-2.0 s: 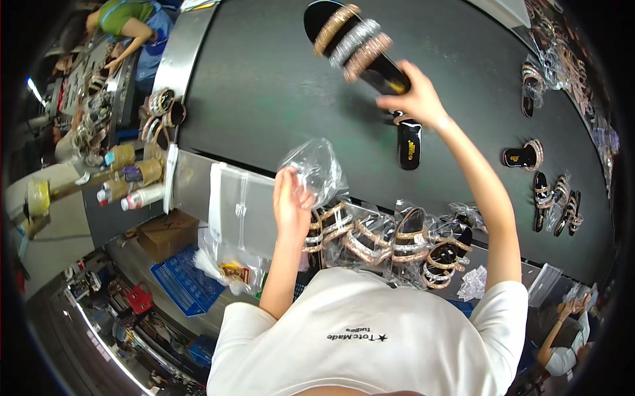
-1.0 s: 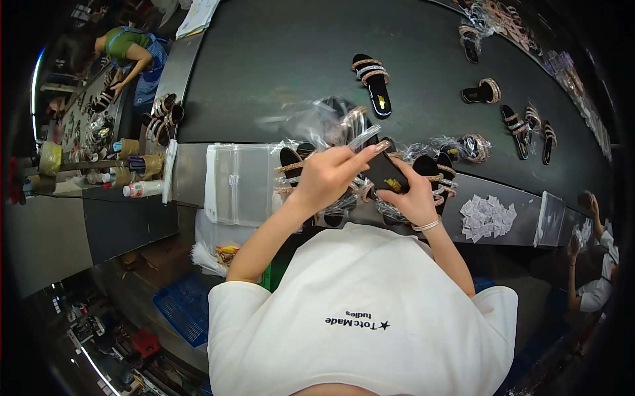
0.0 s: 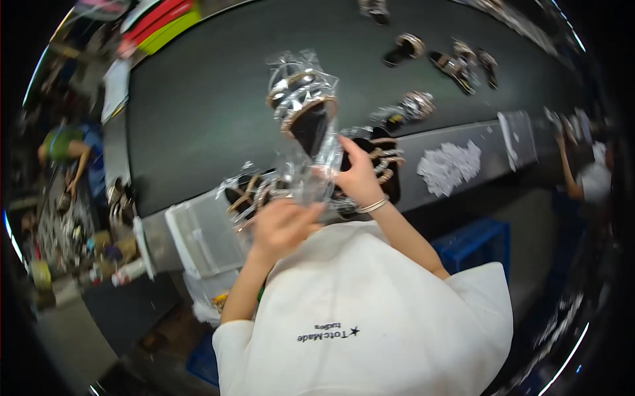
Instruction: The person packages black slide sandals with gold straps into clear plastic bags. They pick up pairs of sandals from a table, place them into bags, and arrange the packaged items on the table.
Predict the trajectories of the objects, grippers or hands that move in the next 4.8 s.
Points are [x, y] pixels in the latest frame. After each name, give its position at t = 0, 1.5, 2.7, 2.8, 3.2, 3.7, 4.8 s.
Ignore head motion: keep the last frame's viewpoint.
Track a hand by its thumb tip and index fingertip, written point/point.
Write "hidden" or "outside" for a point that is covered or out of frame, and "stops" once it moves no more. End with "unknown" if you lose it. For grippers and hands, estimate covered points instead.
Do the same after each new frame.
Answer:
black slide sandal with gold and silver straps: [307, 114] [280, 198] hidden hidden hidden hidden [290, 159]
small clear plastic bag: [304, 119] [281, 199] hidden hidden hidden hidden [293, 162]
black slide sandal with gold and silver straps: hidden [304, 82] [246, 222] [245, 222] [241, 231] [248, 155] [328, 138]
large clear plastic bag with pink seal strip: [211, 233] [211, 233] [219, 229] [223, 225] [212, 237] [233, 161] [294, 151]
small white packet: hidden [322, 102] [275, 217] [273, 217] [263, 224] [277, 167] [333, 157]
left hand: [319, 222]/[312, 197] [272, 205]/[262, 202] [231, 223]/[229, 219] [220, 227]/[220, 226] [209, 236]/[208, 232] [272, 214]/[267, 202] [309, 208]/[295, 180]
right hand: [314, 174]/[326, 141] [319, 109]/[332, 98] [274, 222]/[281, 200] [270, 223]/[279, 200] [261, 231]/[263, 221] [279, 169]/[283, 166] [332, 160]/[332, 156]

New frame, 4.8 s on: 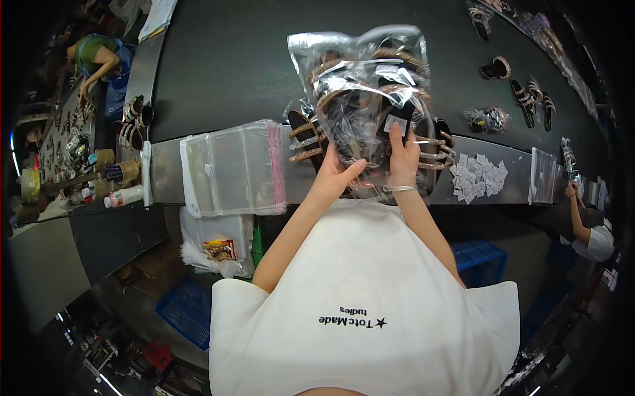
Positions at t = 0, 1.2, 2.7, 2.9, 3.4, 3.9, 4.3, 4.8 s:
black slide sandal with gold and silver straps: [347, 114] [345, 135] [448, 141] [506, 179] [519, 174] [519, 174] [519, 174] hidden
small clear plastic bag: [347, 119] [344, 141] [449, 147] [506, 182] [520, 176] [520, 176] [520, 176] hidden
black slide sandal with gold and silver straps: [399, 104] [385, 134] [482, 143] [518, 182] [530, 176] [530, 176] [530, 176] hidden
large clear plastic bag with pink seal strip: [365, 104] [363, 145] [464, 123] [511, 172] [525, 172] stops
black slide sandal with gold and silver straps: hidden [217, 76] [217, 76] [217, 76] [217, 76] [217, 76] [217, 76] [234, 71]
small white packet: [396, 125] [375, 137] hidden hidden hidden hidden hidden hidden
left hand: [359, 167]/[350, 135] [332, 197]/[342, 204] [442, 193]/[445, 181] [431, 188]/[437, 166] [297, 159]/[290, 148] [288, 155]/[270, 145] [245, 110]/[233, 108] [256, 83]/[240, 88]
right hand: [395, 126]/[393, 124] [357, 225]/[363, 220] [482, 191]/[471, 170] [514, 208]/[510, 196] [514, 198]/[510, 202] [443, 149]/[448, 139] [464, 177]/[471, 172] [470, 156]/[474, 150]

